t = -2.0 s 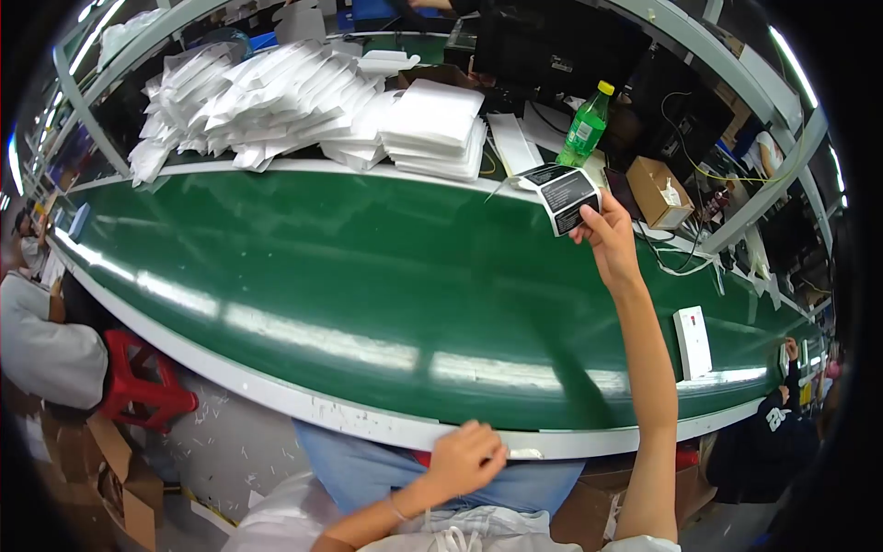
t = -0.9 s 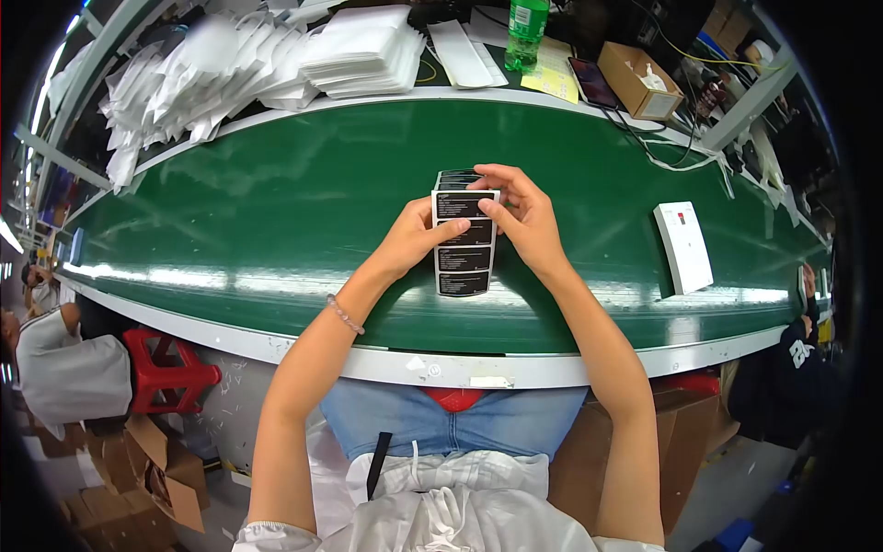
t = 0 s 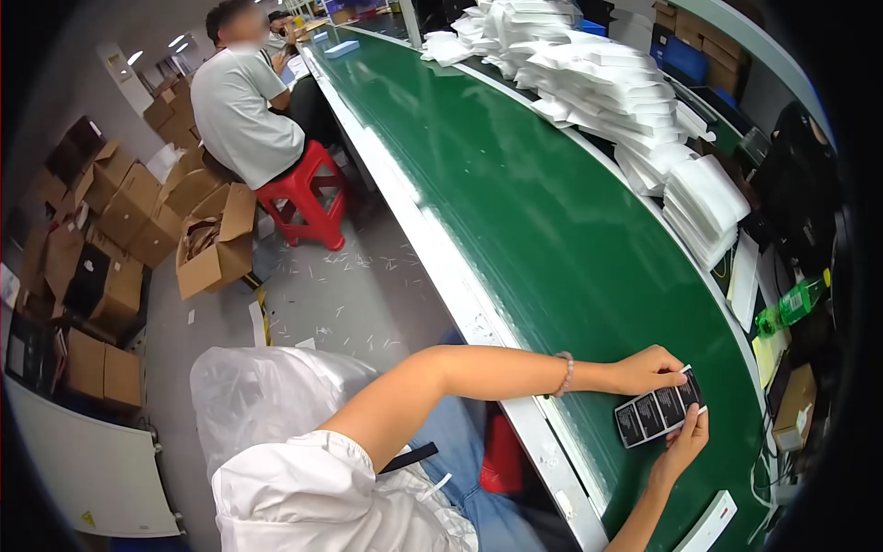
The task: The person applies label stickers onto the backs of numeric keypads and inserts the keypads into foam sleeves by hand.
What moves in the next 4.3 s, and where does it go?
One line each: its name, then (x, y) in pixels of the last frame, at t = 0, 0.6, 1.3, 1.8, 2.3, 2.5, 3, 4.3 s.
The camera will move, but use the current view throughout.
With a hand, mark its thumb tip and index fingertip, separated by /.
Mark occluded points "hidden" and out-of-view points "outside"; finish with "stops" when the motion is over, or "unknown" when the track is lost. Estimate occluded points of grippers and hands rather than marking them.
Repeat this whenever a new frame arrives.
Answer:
strip of black labels on white backing: (660, 410) (655, 415) (648, 426) (645, 425) (643, 421) (644, 422) (664, 427) (653, 417)
left hand: (680, 381)/(658, 383) (683, 389)/(657, 391) (677, 400)/(651, 401) (668, 403)/(650, 401) (673, 393)/(659, 390) (673, 396)/(658, 392) (677, 405)/(671, 405) (686, 398)/(674, 389)

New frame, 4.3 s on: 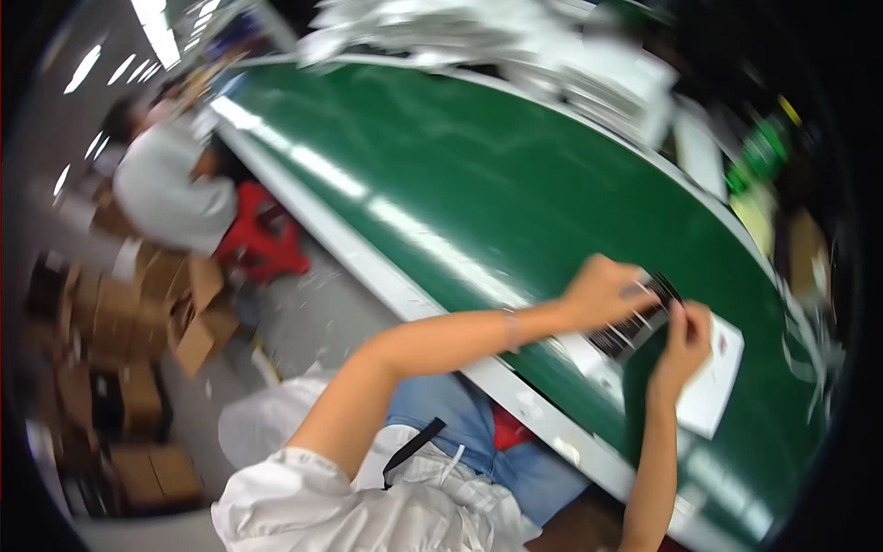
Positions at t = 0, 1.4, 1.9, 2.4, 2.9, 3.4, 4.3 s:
strip of black labels on white backing: (624, 328) (599, 315) (624, 275) (614, 294) (612, 305) (617, 318) (625, 377)
left hand: (654, 297)/(638, 291) (630, 254)/(624, 254) (635, 253)/(630, 252) (630, 257)/(610, 261) (636, 270)/(621, 273) (637, 287)/(619, 291) (653, 362)/(630, 359)
right hand: (676, 308)/(676, 315) (514, 433)/(521, 419) (586, 491)/(580, 470) (628, 432)/(615, 412) (528, 499)/(523, 480) (687, 334)/(691, 306) (671, 381)/(673, 366)

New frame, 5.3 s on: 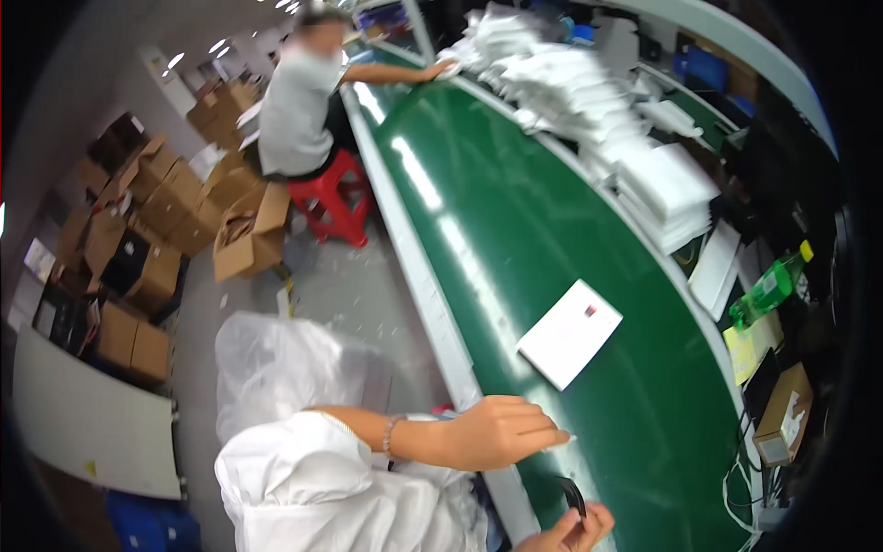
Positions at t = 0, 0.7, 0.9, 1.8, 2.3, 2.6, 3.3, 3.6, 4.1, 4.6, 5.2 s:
strip of black labels on white backing: hidden (444, 231) (435, 274) (492, 390) (466, 357) (468, 355) (456, 370) (461, 378) (503, 380) (501, 368) (473, 356)
white numeric keypad: (570, 334) (570, 334) (557, 321) (599, 425) (555, 348) stops
black label sticker: (573, 495) (646, 265) (549, 223) (677, 338) hidden hidden hidden hidden (592, 430) (587, 430) (629, 465)
left hand: (543, 440)/(559, 437) (443, 215)/(445, 222) (466, 255)/(468, 278) (554, 424)/(584, 382) (529, 393)/(556, 360) (534, 392)/(560, 361) (510, 407)/(540, 375) (522, 414)/(551, 378) (560, 414)/(576, 399) (551, 405)/(551, 400) (534, 395)/(558, 362)
right hand: (583, 504)/(583, 503) (595, 325)/(636, 280) (531, 285)/(555, 242) (613, 403)/(664, 355) (740, 347)/(753, 307) (625, 404)/(639, 382) (591, 478)/(607, 463) (653, 492)/(671, 474) (600, 445)/(603, 441) (587, 437)/(590, 431) (645, 468)/(647, 465)

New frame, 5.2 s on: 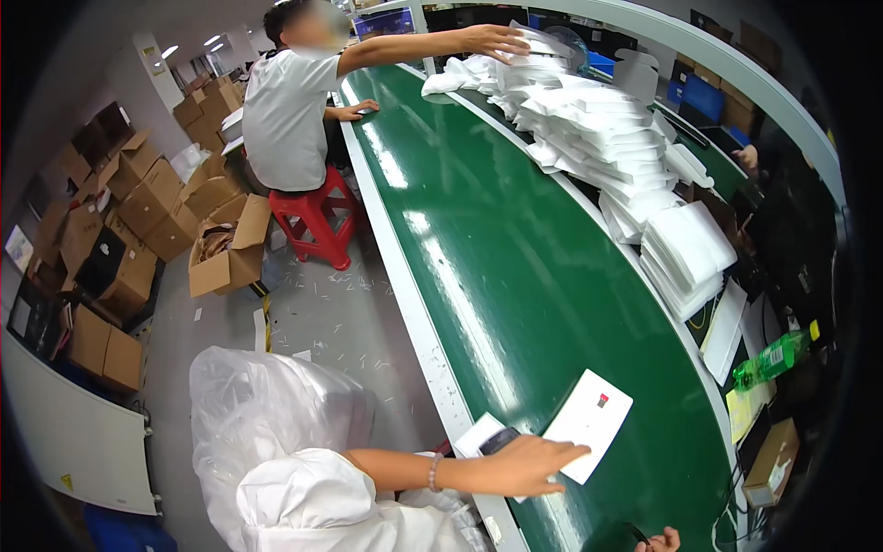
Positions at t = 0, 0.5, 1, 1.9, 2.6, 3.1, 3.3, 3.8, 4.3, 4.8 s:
strip of black labels on white backing: (493, 442) (474, 401) (508, 459) (548, 483) (552, 479) (561, 483) (563, 483) (566, 482) (572, 482) (577, 484)
white numeric keypad: (586, 425) (581, 424) (618, 476) (642, 503) (647, 491) (653, 495) (655, 495) (657, 492) (662, 490) (668, 491)
black label sticker: (637, 534) (633, 536) (647, 531) (631, 512) (637, 502) (640, 508) (641, 508) (643, 506) stops
left hand: (555, 481)/(582, 450) (558, 430)/(557, 379) (576, 491)/(591, 431) (588, 525)/(614, 465) (583, 523)/(614, 465) (593, 522)/(616, 466) (595, 524)/(620, 467) (596, 524)/(621, 467) (599, 525)/(624, 469) (602, 527)/(627, 470)
right hand: (652, 537)/(654, 533) (636, 543)/(635, 541) (644, 537)/(646, 537) (626, 521)/(626, 526) (625, 520)/(627, 524) (633, 521)/(633, 526) stops

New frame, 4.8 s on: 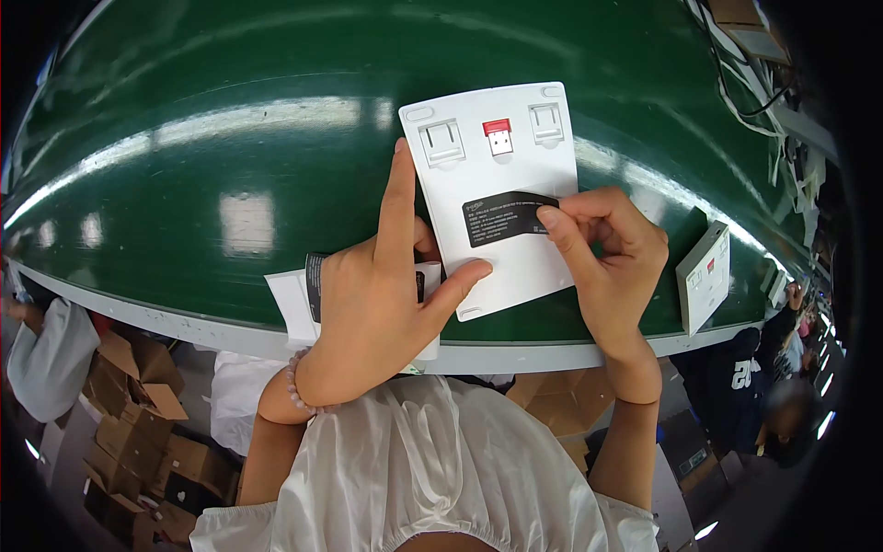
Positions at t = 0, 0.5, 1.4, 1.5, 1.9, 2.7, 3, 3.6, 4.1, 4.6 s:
strip of black labels on white backing: (319, 295) (362, 315) (320, 372) (310, 373) (310, 358) (339, 382) (333, 404) (377, 340) (473, 103) outside
white numeric keypad: (494, 199) (556, 206) (661, 195) (734, 163) (760, 218) (809, 323) (809, 323) (790, 265) (725, 226) (725, 226)
black label sticker: (509, 218) (479, 200) hidden hidden hidden (731, 222) stops
left hand: (475, 267)/(396, 149) (455, 264)/(405, 155) (352, 289)/(349, 248) (351, 283)/(348, 247) (350, 265)/(346, 241) (398, 295)/(397, 266) (414, 334)/(419, 308) (424, 255)/(425, 231) (608, 49)/(601, 67) unknown
right hand: (543, 218)/(555, 219) (536, 205)/(577, 190) (556, 166)/(640, 83) (681, 105)/(735, 103) (745, 163)/(770, 186) (681, 347)/(728, 297) (677, 353)/(711, 307) (767, 249)/(776, 254) (747, 105)/(751, 91) outside

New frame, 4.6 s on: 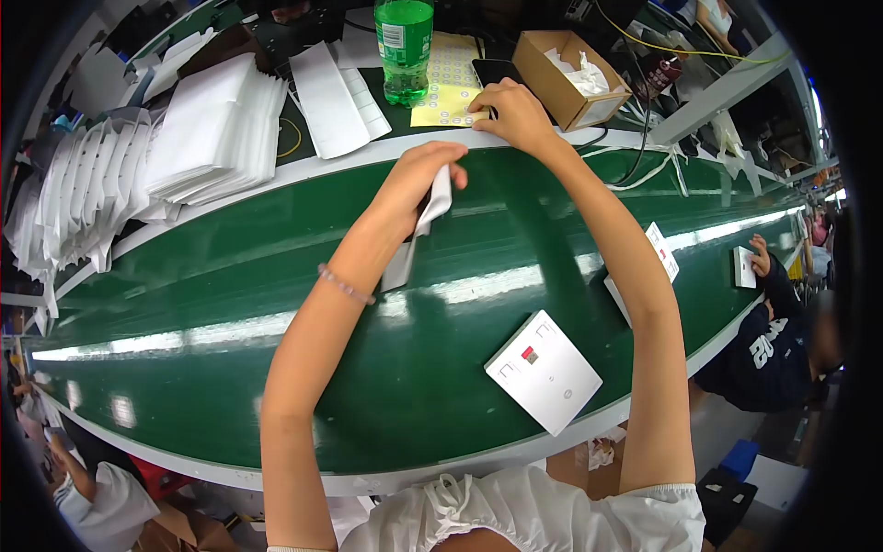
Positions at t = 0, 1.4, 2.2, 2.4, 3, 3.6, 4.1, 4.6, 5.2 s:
strip of black labels on white backing: (424, 221) (462, 190) (437, 205) (430, 205) (351, 322) (294, 478) (283, 484) (284, 492) (308, 418)
white numeric keypad: (648, 269) (648, 269) (648, 269) (648, 269) (648, 269) (648, 269) (648, 269) (648, 269) (529, 295)
black label sticker: (601, 291) (601, 291) (601, 291) (601, 291) (601, 291) (601, 291) (601, 291) (601, 291) (559, 306)
small round sticker: hidden hidden hidden (468, 123) (612, 231) (573, 313) (559, 316) (543, 322) hidden
left hand: (457, 152)/(469, 158) (447, 122)/(454, 122) (442, 132)/(446, 125) (435, 135)/(441, 128) (376, 230)/(391, 219) (292, 444)/(308, 419) (274, 464)/(293, 438) (272, 483)/(290, 459) (288, 442)/(295, 405)
right hand: (482, 121)/(479, 110) (472, 106)/(469, 101) (488, 130)/(474, 115) (484, 132)/(473, 121) (619, 239)/(619, 239) (582, 311)/(581, 312) (566, 313)/(566, 315) (547, 321)/(556, 318) (501, 318)/(541, 272)

